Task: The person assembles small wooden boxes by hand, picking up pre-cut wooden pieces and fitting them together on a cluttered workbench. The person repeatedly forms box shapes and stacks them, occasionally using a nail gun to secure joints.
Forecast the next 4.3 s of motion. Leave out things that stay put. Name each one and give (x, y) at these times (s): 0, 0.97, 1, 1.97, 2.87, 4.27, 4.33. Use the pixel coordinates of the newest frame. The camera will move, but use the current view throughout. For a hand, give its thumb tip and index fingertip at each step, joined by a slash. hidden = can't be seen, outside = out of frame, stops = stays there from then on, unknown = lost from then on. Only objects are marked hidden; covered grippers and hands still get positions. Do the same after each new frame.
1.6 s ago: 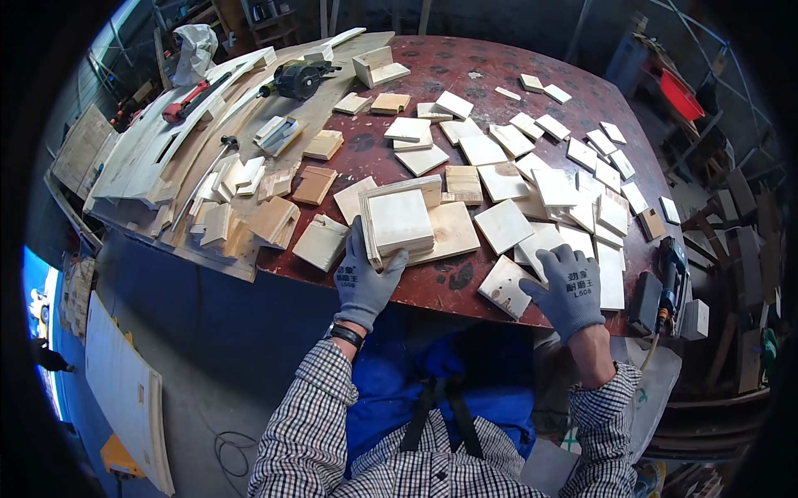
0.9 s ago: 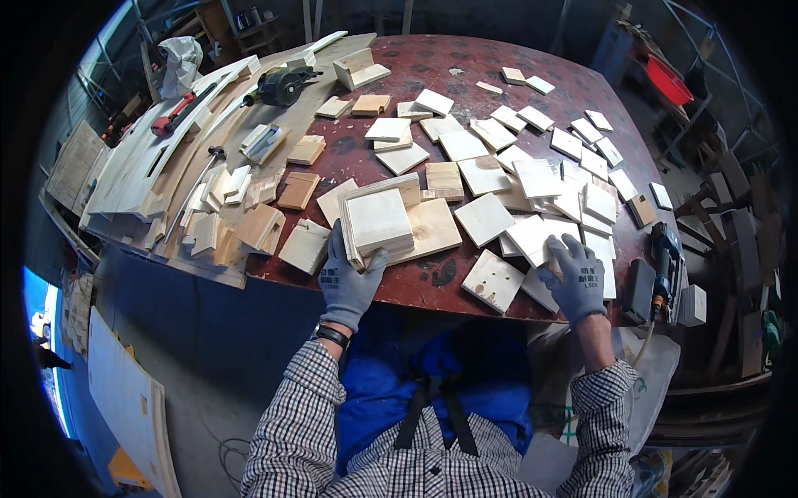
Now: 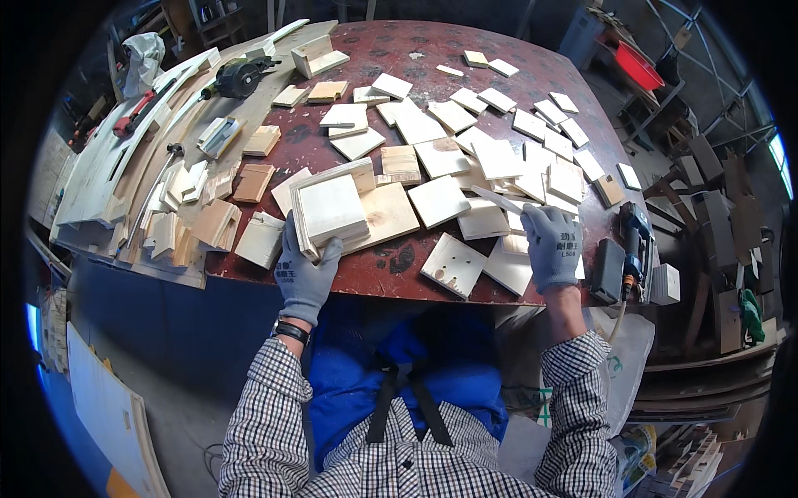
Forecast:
right hand: (524, 218)/(525, 211) (465, 291)/(479, 237) (465, 291)/(480, 237) (534, 238)/(531, 222) (547, 239)/(542, 228) (519, 189)/(525, 171) (520, 185)/(524, 171)

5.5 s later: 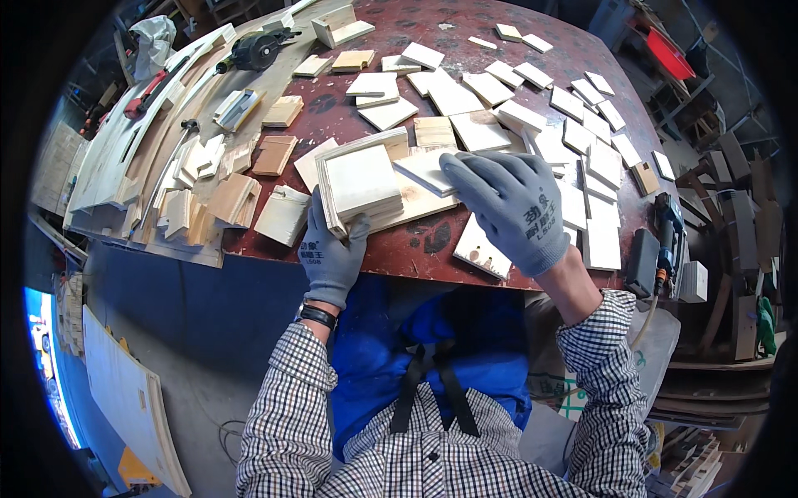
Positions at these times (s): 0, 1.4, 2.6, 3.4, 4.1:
pale plywood square: (428, 169) (366, 176) (363, 162) stops
knotty brown wooden square: hidden hidden hidden (411, 182) (452, 217)
left hand: (369, 217)/(320, 186) (374, 215)/(328, 181) (366, 205)/(326, 179) (363, 203)/(337, 188) (363, 212)/(333, 185)
right hand: (467, 193)/(448, 163) (380, 203)/(358, 164) (404, 199)/(405, 179) (420, 188)/(413, 188) (482, 198)/(474, 216)

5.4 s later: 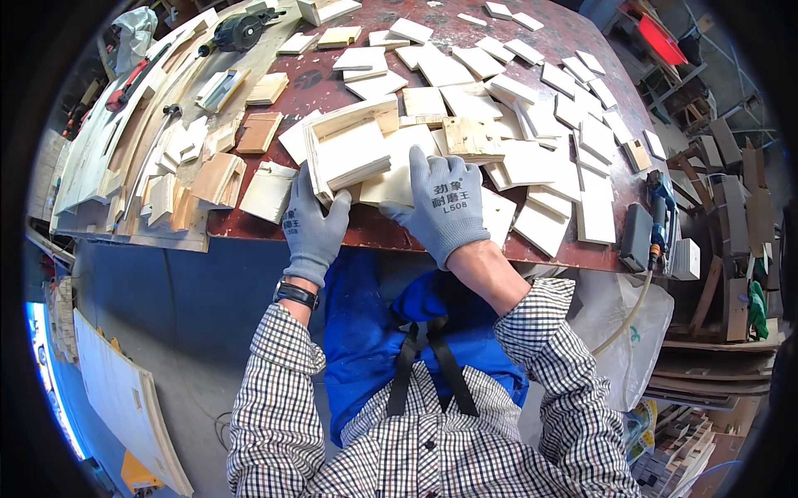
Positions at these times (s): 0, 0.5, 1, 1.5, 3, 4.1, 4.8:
pale wooden square: (529, 162) (529, 162) (529, 162) (529, 162) (529, 162) (525, 162) (616, 211)
pale plywood square: (399, 172) (362, 148) (351, 147) stops
left hand: (342, 195)/(317, 161) (340, 196)/(323, 170) (350, 202)/(317, 161) (350, 193)/(313, 161) (359, 192)/(312, 161) (357, 191)/(309, 166) (345, 191)/(313, 178)
right hand: (385, 212)/(420, 153) (388, 191)/(405, 128) (395, 196)/(425, 148) (379, 184)/(392, 155) (409, 178)/(400, 159) (504, 180)/(549, 148) (603, 226)/(631, 212)

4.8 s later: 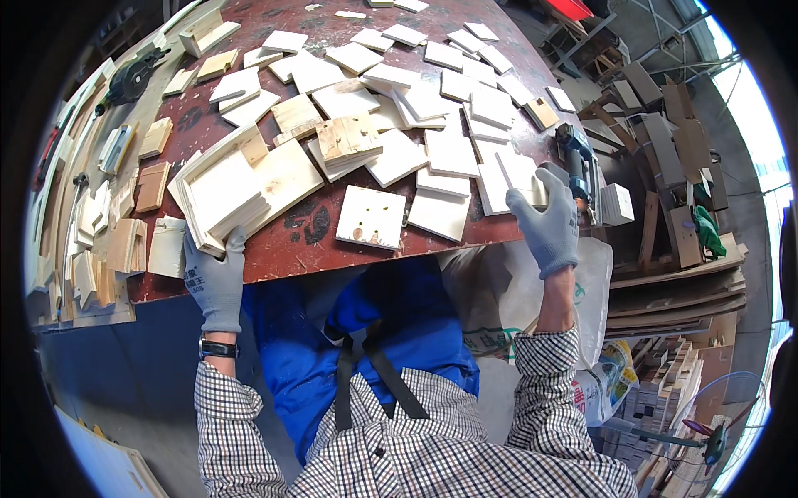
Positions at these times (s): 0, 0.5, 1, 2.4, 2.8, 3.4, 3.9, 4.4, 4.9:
pale wooden square: (521, 178) (502, 168) (448, 146) (448, 146) (448, 146) (448, 146) hidden hidden hidden
smooth pale wooden square: hidden hidden hidden (485, 105) (499, 134) (472, 171) (459, 165) (457, 159) (463, 151)
right hand: (511, 196)/(540, 174) (491, 187)/(520, 168) (474, 181)/(468, 171) (472, 127)/(503, 120) (507, 144)/(507, 136) (471, 187)/(493, 170) (452, 177)/(479, 156) (436, 183)/(475, 147) (456, 174)/(478, 136)

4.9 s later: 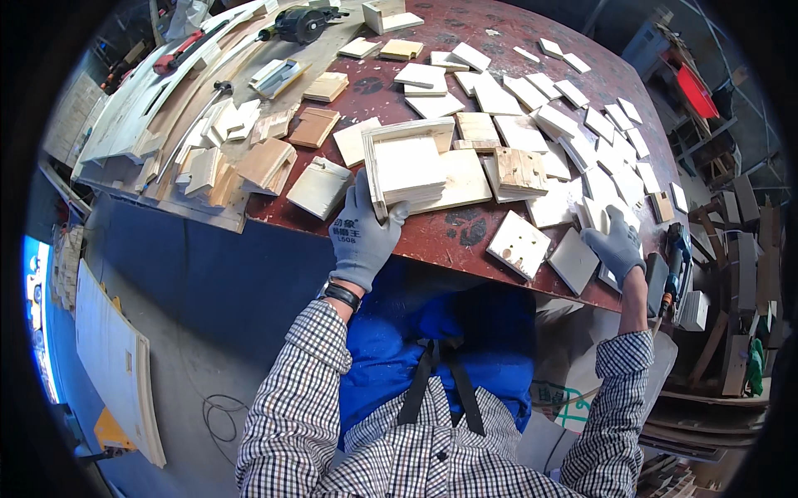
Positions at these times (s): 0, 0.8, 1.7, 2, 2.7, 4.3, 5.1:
wooden corner jig with stacked squares: (413, 169) (394, 171) (401, 179) (413, 169) (390, 174) (399, 169) (402, 196)
smooth pale wooden square: (595, 217) (437, 158) (404, 153) (403, 155) (386, 154) (389, 165) (393, 190)
left hand: (410, 203)/(369, 170) (406, 204)/(362, 169) (371, 210)/(350, 171) (354, 128)/(353, 105) (359, 140)/(354, 113) (389, 197)/(391, 121) (381, 221)/(397, 141)
right hand: (586, 235)/(610, 209) (459, 194)/(433, 122) (401, 181)/(388, 133) (524, 106)/(498, 95) (407, 164)/(418, 139) (422, 193)/(432, 148) (425, 225)/(420, 216)

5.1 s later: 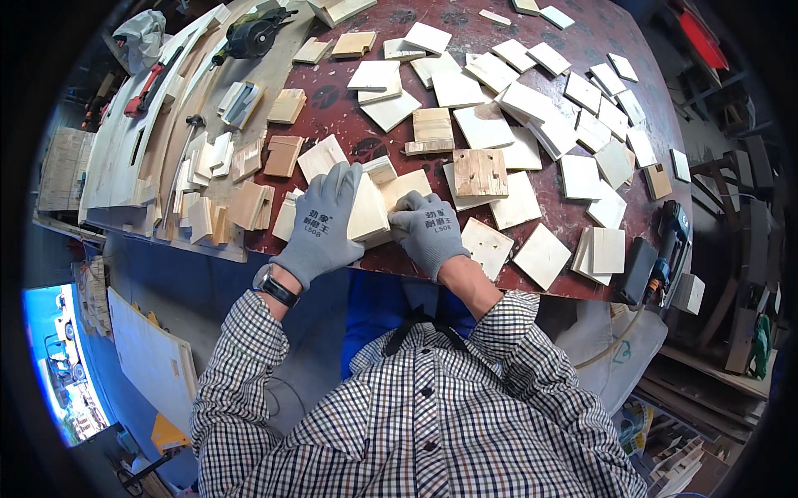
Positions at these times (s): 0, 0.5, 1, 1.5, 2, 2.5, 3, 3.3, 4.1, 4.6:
wooden corner jig with stacked squares: (372, 207) (369, 204) (372, 198) (377, 196) (377, 194) (381, 193) (380, 197) (376, 197) (359, 209) (358, 206)
left hand: (355, 238)/(353, 164) (365, 238)/(355, 165) (367, 232)/(358, 161) (354, 237)/(361, 152) (350, 239)/(362, 151) (363, 232)/(363, 153) (364, 231)/(362, 155) (363, 233)/(359, 157) (339, 244)/(337, 165) (343, 247)/(339, 168)
right hand: (397, 230)/(391, 223) (398, 222)/(384, 183) (388, 236)/(379, 178) (384, 231)/(386, 175) (366, 236)/(387, 176) (373, 230)/(387, 173) (381, 234)/(385, 169) (382, 236)/(380, 170) (374, 252)/(389, 225) (366, 271)/(375, 241)

